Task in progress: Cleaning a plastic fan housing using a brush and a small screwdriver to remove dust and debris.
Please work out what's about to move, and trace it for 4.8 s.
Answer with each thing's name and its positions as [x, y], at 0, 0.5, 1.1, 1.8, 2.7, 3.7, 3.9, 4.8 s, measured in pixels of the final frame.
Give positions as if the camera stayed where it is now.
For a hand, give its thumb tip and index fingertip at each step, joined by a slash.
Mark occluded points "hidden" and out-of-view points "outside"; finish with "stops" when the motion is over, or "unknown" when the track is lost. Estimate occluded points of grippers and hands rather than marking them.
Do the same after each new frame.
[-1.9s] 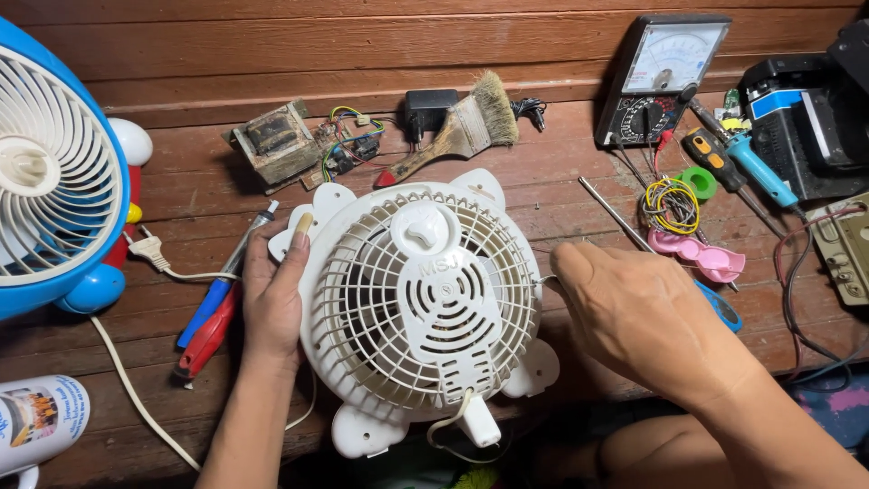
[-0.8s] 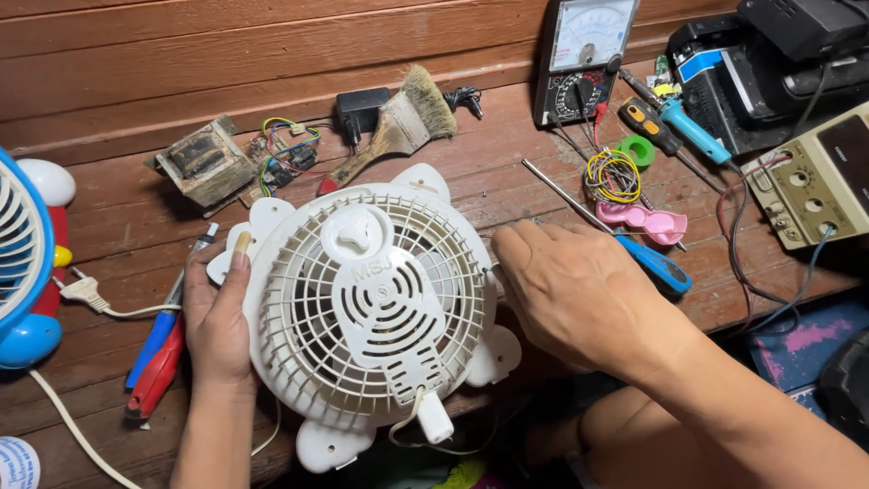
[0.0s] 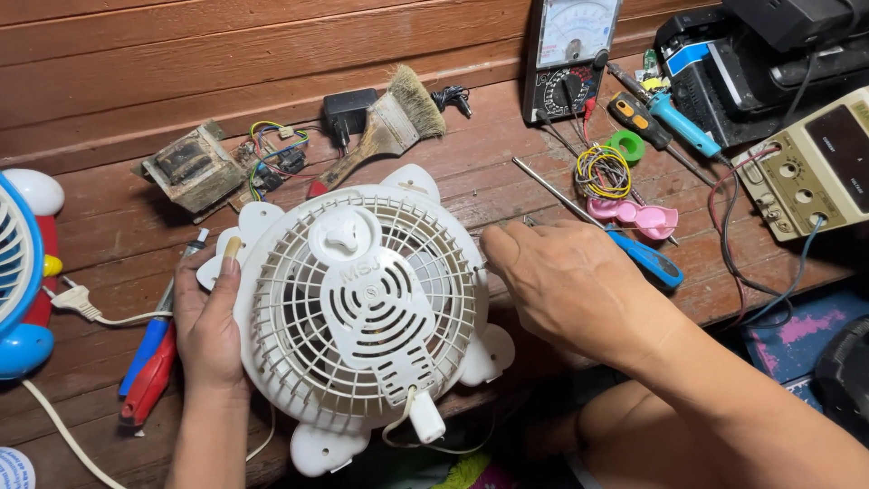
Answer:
small metal screwdriver: [483, 265] [485, 266] [480, 264] [472, 258] [481, 254] [573, 195] [522, 240] [637, 144]
right hand: [531, 272]/[511, 267] [529, 274]/[510, 271] [490, 262]/[504, 258] [505, 260]/[505, 264] [520, 259]/[507, 258] [558, 201]/[552, 173] [493, 266]/[495, 240] [591, 139]/[596, 133]

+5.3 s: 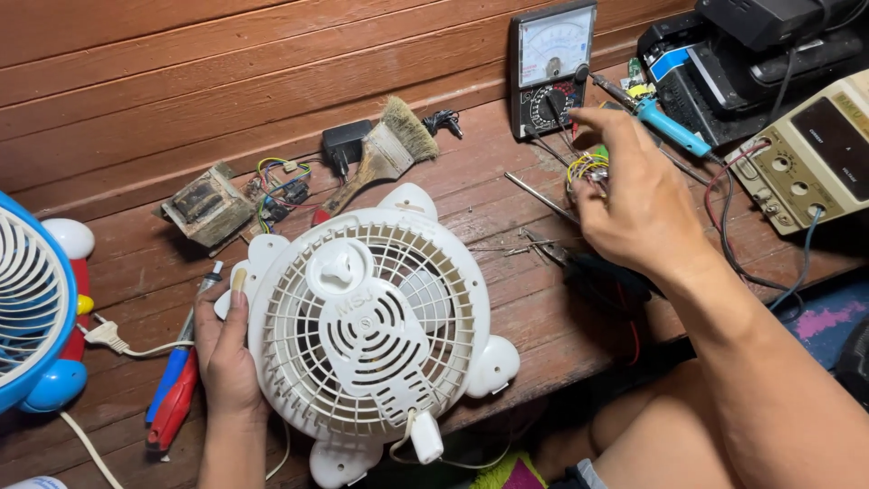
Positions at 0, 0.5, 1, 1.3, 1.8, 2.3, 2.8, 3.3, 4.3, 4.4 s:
white plastic fan housing: [368, 323] [373, 326] [381, 327] [378, 329] [381, 331] [390, 332] [404, 340] [400, 347] [283, 228] [274, 223]
small metal screwdriver: [597, 177] [504, 202] [486, 199] [488, 192] [491, 171] [495, 176] [506, 185] [504, 197] [513, 215] [514, 217]
left hand: [236, 296]/[232, 284] [239, 294]/[235, 283] [241, 292]/[238, 288] [243, 292]/[238, 286] [244, 298]/[243, 271] [215, 302]/[256, 271] [233, 303]/[265, 279] [221, 298]/[230, 262] [84, 317]/[171, 247] [97, 315]/[156, 243]
right hand: [594, 184]/[577, 114] [484, 216]/[488, 205] [471, 214]/[472, 202] [470, 205]/[469, 195] [475, 189]/[468, 177] [469, 183]/[474, 177] [483, 188]/[494, 216] [470, 206]/[466, 211] [485, 189]/[481, 220] [480, 207]/[464, 201]

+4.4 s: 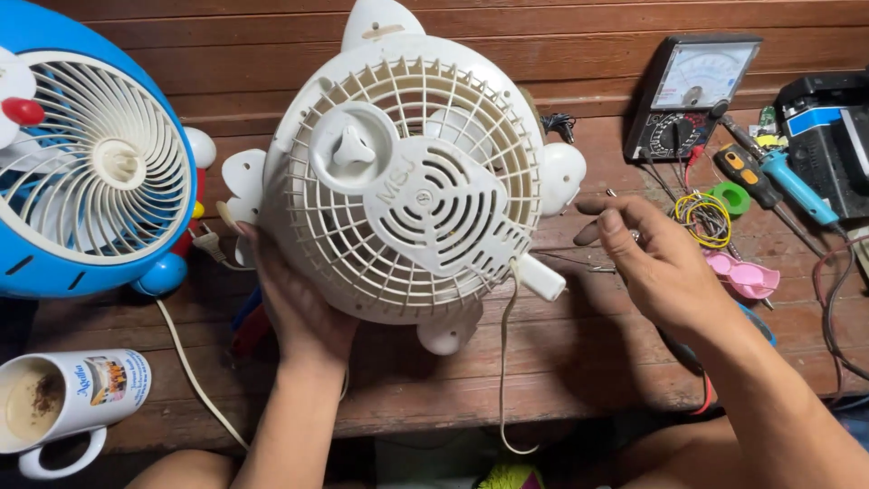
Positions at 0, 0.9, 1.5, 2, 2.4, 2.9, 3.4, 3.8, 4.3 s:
white plastic fan housing: [405, 182] [470, 242] [435, 293] [422, 286] [424, 288] [426, 285] stops
small metal screwdriver: [633, 235] hidden hidden [660, 223] [618, 268] [589, 268] [585, 271] [574, 270] [564, 267]
left hand: [245, 224]/[298, 173] [265, 298]/[365, 272] [323, 265]/[316, 243] [314, 256]/[343, 245] [319, 252]/[348, 244] [322, 250]/[338, 236] [320, 249]/[341, 232] stops
right hand: [604, 216]/[579, 208] [582, 171]/[539, 193] [524, 187]/[519, 211] [642, 218]/[609, 231] [611, 273]/[614, 258] [578, 279]/[583, 259] [573, 278]/[585, 267] [568, 285]/[585, 270] [591, 266]/[592, 278]

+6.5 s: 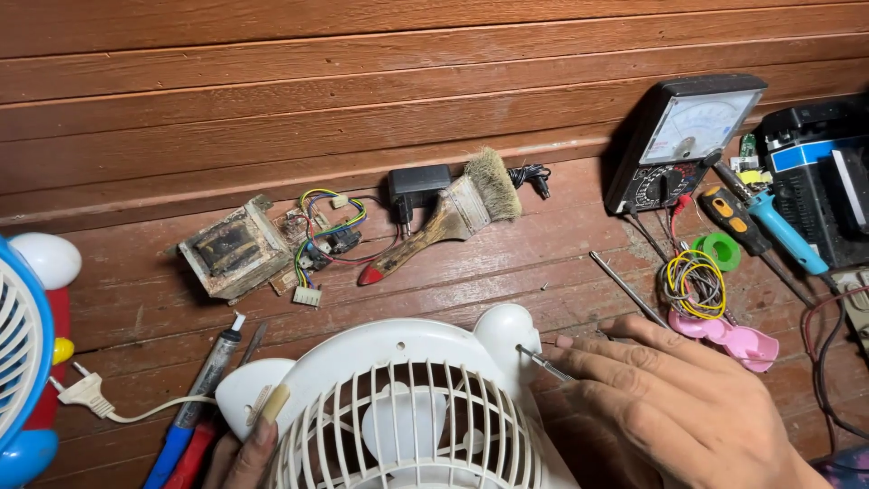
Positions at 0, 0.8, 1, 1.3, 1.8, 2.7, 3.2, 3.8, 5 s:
white plastic fan housing: [407, 432] [420, 430] [421, 437] [424, 440] [415, 450] [378, 448] [408, 451] hidden hidden
small metal screwdriver: [546, 363] [523, 335] [524, 336] [537, 342] [647, 264] [551, 267] [573, 268] [575, 305] [652, 300]
left hand: [271, 418]/[270, 400] [273, 394]/[278, 384] [268, 393]/[276, 381] [272, 394]/[282, 377] [290, 394]/[302, 369] [258, 385]/[283, 355] [287, 387]/[314, 360] unknown
right hand: [624, 423]/[574, 393] [533, 367]/[534, 349] [531, 362]/[533, 345] [534, 342]/[538, 324] [592, 314]/[599, 298] [548, 279]/[558, 266] [561, 283]/[573, 285] [555, 317]/[552, 316] [566, 334]/[569, 319]

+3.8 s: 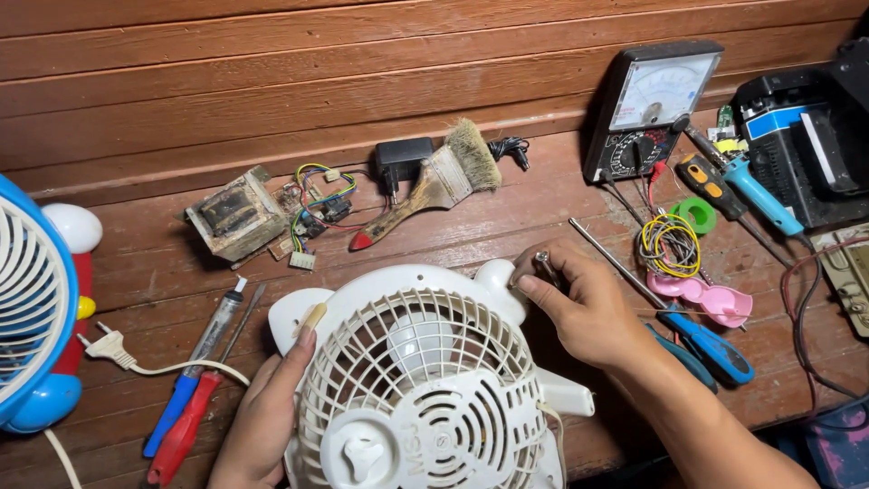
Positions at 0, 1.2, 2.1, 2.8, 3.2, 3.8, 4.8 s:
small metal screwdriver: [545, 265] [606, 248] [550, 279] [539, 281] [533, 270] stops
right hand: [526, 277]/[524, 277] [529, 285]/[531, 270] [531, 298]/[540, 274] [527, 287]/[538, 257] [527, 278]/[540, 243] [521, 280]/[538, 241] [514, 277]/[539, 235]

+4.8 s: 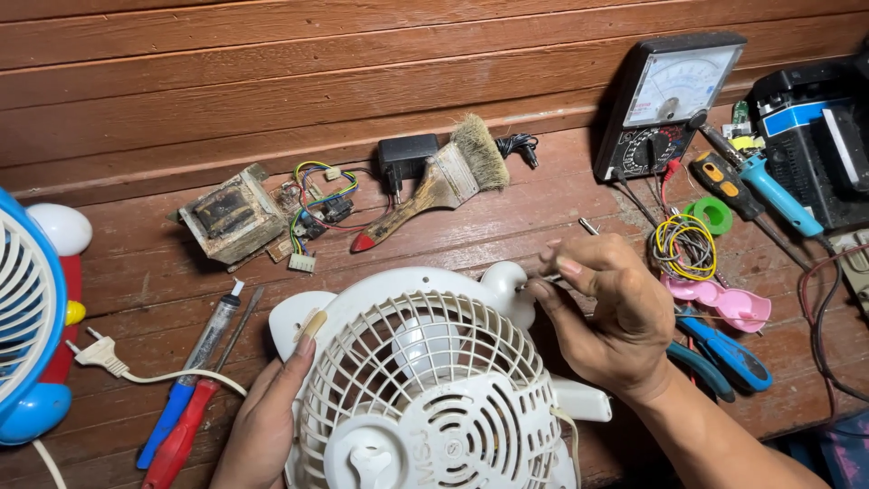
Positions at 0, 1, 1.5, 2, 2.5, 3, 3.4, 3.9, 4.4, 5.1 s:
small metal screwdriver: [546, 280] [542, 273] [539, 273] [542, 268] [538, 279] [537, 275] [540, 278] [575, 267] [529, 260] [634, 221]
right hand: [528, 288]/[559, 246] [534, 283]/[580, 242] [524, 286]/[574, 258] [536, 276]/[585, 259] [520, 290]/[555, 278] [526, 281]/[554, 266] [513, 289]/[554, 270] [562, 274]/[601, 251] [500, 270]/[524, 280] [611, 242]/[638, 239]

